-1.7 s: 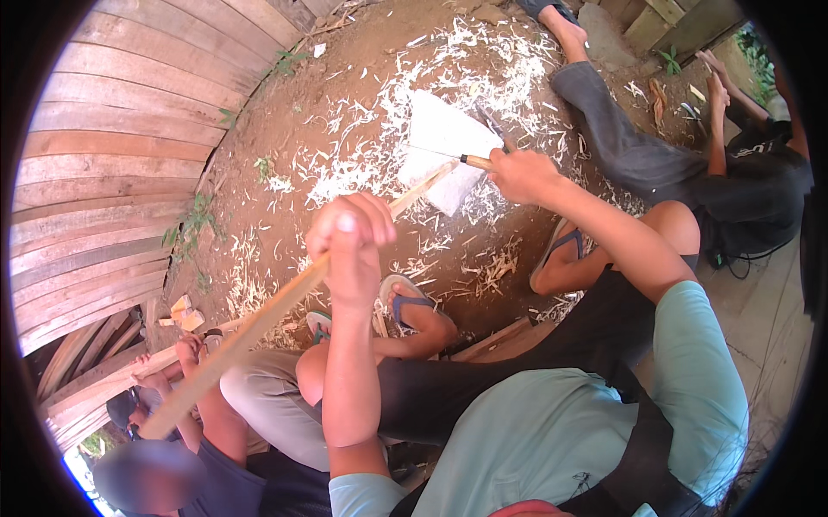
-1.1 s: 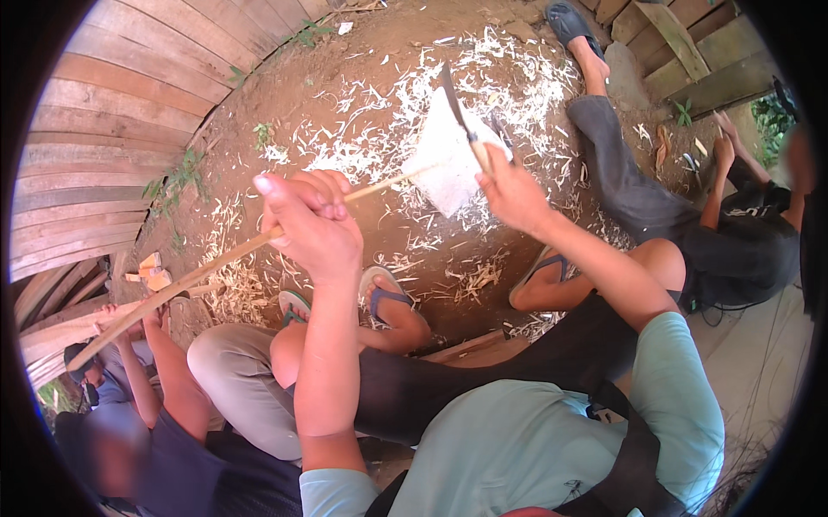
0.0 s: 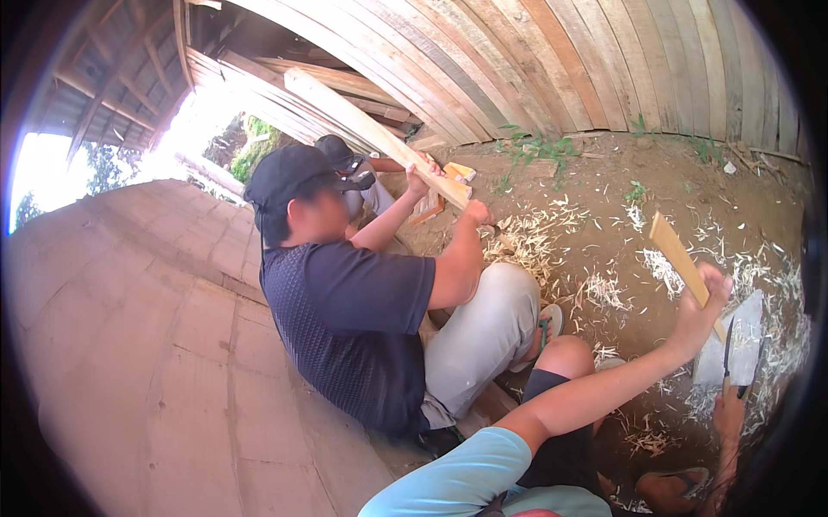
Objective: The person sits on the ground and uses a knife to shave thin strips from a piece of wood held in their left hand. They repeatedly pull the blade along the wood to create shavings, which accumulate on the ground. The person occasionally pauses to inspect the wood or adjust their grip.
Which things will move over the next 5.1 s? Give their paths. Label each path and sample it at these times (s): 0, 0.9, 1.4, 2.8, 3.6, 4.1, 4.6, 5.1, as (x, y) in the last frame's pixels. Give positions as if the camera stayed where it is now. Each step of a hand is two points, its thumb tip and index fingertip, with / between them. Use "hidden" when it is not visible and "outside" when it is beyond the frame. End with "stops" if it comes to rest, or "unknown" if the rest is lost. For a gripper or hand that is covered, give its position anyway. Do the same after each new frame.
long flat wooden stick: (688, 274) (673, 326) (676, 303) (675, 306) (692, 279) (688, 283) (673, 299) (663, 304)
curved knife with wooden handle: (727, 372) (725, 363) (721, 373) (725, 359) (737, 358) (751, 356) (780, 321) (724, 352)
left hand: (723, 277)/(720, 290) (713, 322)/(698, 355) (714, 296)/(695, 326) (712, 305)/(691, 331) (706, 291)/(701, 316) (719, 287)/(713, 292) (714, 315)/(709, 315) (707, 325)/(703, 322)
right hand: (724, 396)/(731, 390) (721, 391)/(730, 392) (717, 398)/(724, 399) (720, 389)/(727, 388) (735, 385)/(741, 385) (741, 385)/(747, 388) (764, 358)/(769, 353) (721, 377)/(726, 383)

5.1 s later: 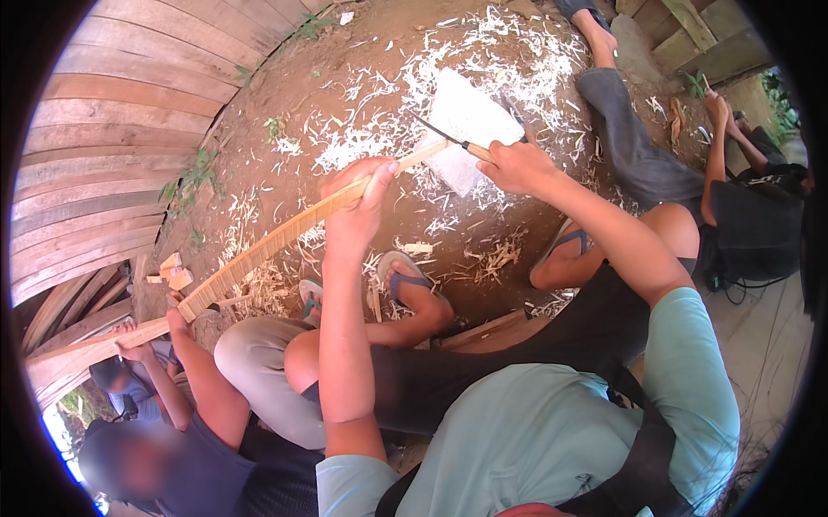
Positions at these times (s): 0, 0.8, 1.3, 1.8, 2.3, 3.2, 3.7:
long flat wooden stick: (323, 209) (333, 209) (336, 202) (332, 199) (334, 197) (334, 186) (334, 202)
curved knife with wooden handle: (464, 145) (470, 141) (512, 89) (482, 150) (474, 82) (508, 115) (486, 118)
left hand: (392, 165)/(390, 165) (405, 169)/(403, 165) (405, 164)/(405, 161) (404, 158)/(403, 154) (412, 159)/(410, 157) stops
right hand: (486, 165)/(502, 159) (494, 155)/(504, 148) (511, 122)/(506, 110) (504, 163)/(516, 153) (493, 124)/(503, 119) (506, 129)/(513, 126) (497, 141)/(508, 137)

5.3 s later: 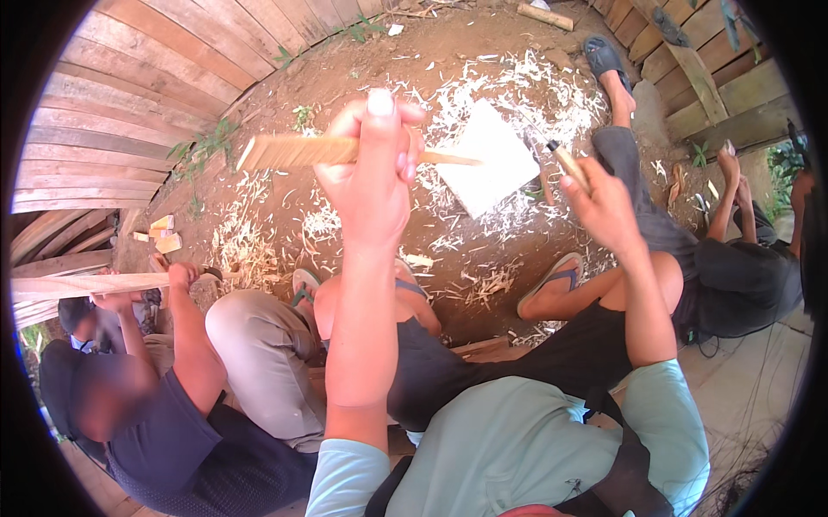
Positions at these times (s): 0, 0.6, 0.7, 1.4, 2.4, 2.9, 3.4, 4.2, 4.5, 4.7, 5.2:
long flat wooden stick: (352, 151) (349, 142) (350, 143) (342, 154) (353, 184) (386, 191) (412, 178) (399, 182) (408, 176) (416, 189) (415, 177)
curved knife with wooden handle: (552, 146) (538, 141) (537, 141) (506, 170) (574, 134) (500, 145) (552, 172) (506, 176) (499, 185) (590, 126) (507, 195)
left hand: (378, 97)/(415, 120) (344, 89)/(401, 125) (343, 89)/(398, 125) (307, 99)/(360, 131) (303, 148)/(351, 189) (328, 169)/(369, 218) (328, 166)/(371, 218) (326, 157)/(371, 204) (329, 152)/(376, 197) (335, 174)/(382, 214) (335, 157)/(386, 200)
right hand: (566, 180)/(570, 175) (551, 173)/(539, 164) (548, 175)/(537, 166) (524, 188)/(529, 172) (546, 160)/(550, 159) (520, 176)/(529, 178) (534, 186)/(541, 187) (522, 190)/(528, 192) (514, 201)/(523, 198) (539, 152)/(543, 147) (523, 200)/(530, 199)

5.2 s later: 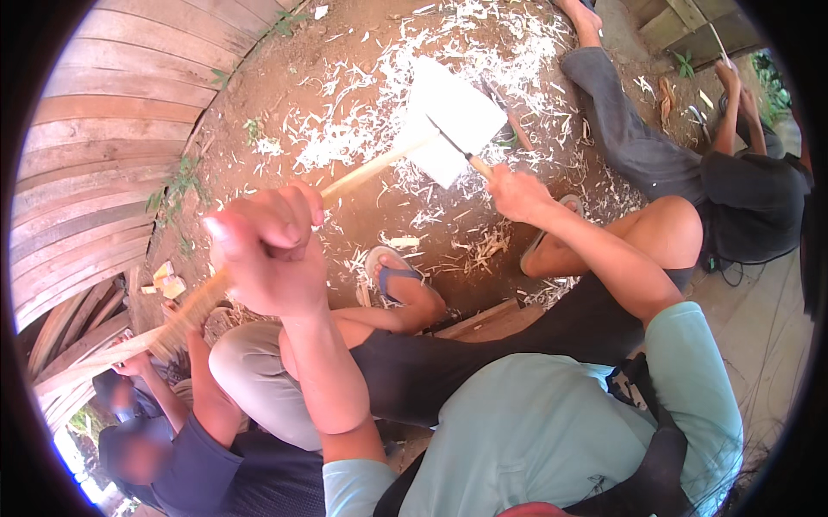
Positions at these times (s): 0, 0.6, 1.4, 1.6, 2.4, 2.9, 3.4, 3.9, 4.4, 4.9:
long flat wooden stick: (298, 209) (316, 198) (288, 192) (281, 196) (264, 210) (331, 185) (339, 181) (275, 217) (268, 225) (272, 244)
curved knife with wooden handle: (467, 156) (584, 114) (462, 144) (464, 138) (458, 149) (479, 160) (454, 128) (391, 95) (456, 128) (454, 139)
left hand: (199, 234)/(277, 248) (199, 220)/(280, 236) (199, 194)/(267, 211) (197, 191)/(266, 211) (207, 181)/(274, 205) (218, 174)/(281, 202) (218, 176)/(281, 204) (213, 187)/(276, 209) (222, 188)/(281, 221) (236, 205)/(291, 238)
right hand: (486, 158)/(496, 154) (504, 135)/(512, 113) (478, 150)/(474, 167) (476, 146)/(485, 150) (469, 155)/(477, 180) (498, 184)/(491, 170) (472, 161)/(471, 136) (450, 129)/(460, 129) (475, 140)/(485, 141) (468, 156)/(489, 158)

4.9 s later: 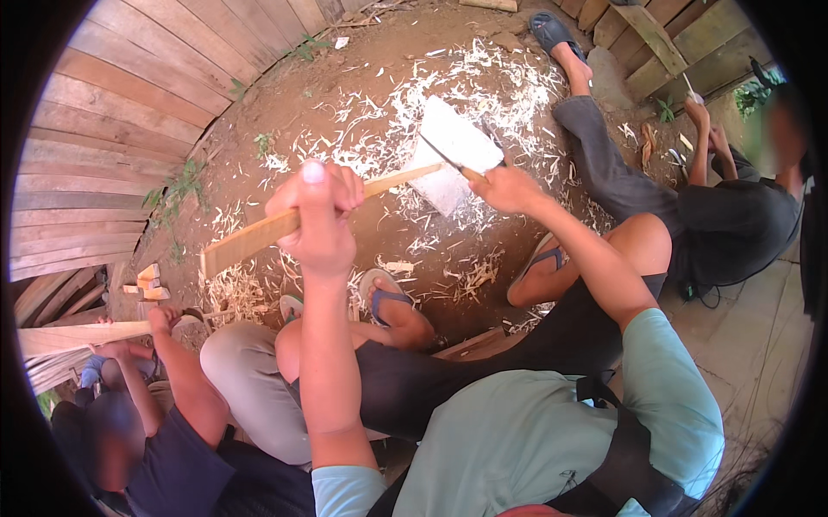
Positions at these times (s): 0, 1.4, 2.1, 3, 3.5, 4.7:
long flat wooden stick: (323, 207) (301, 196) (292, 205) (395, 175) (384, 127) (345, 162)
curved knife with wooden handle: (461, 168) (468, 172) (459, 184) (467, 202) (463, 124) (489, 180)
left hand: (304, 163)/(337, 208) (310, 143)/(342, 186) (295, 159)/(328, 195) (329, 134)/(339, 145) (351, 70)/(347, 107) (354, 118)/(372, 154)
right hand: (472, 183)/(489, 188) (476, 189)/(499, 203) (484, 180)/(490, 179) (470, 239)/(465, 226) (478, 170)/(471, 146) (515, 196)/(519, 184)

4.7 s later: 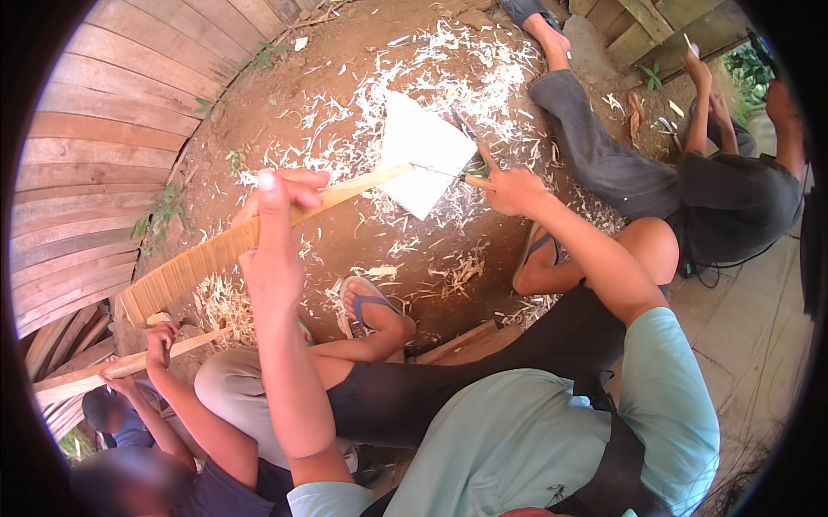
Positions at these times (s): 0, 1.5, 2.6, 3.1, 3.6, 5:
long flat wooden stick: (278, 220) (271, 231) (268, 204) (254, 203) (261, 189) (267, 183)
curved knife with wooden handle: (462, 177) (439, 174) (437, 182) (436, 178) (456, 182) (459, 180)
left hand: (276, 174)/(308, 200) (296, 223)/(294, 205) (294, 197)/(297, 188) (301, 191)/(303, 189) (303, 188)/(296, 181) (314, 195)/(311, 185)
right hand: (491, 193)/(495, 178) (457, 191)/(459, 174) (450, 191)/(457, 179) (447, 194)/(461, 210) (471, 205)/(482, 194) (470, 196)/(480, 196)

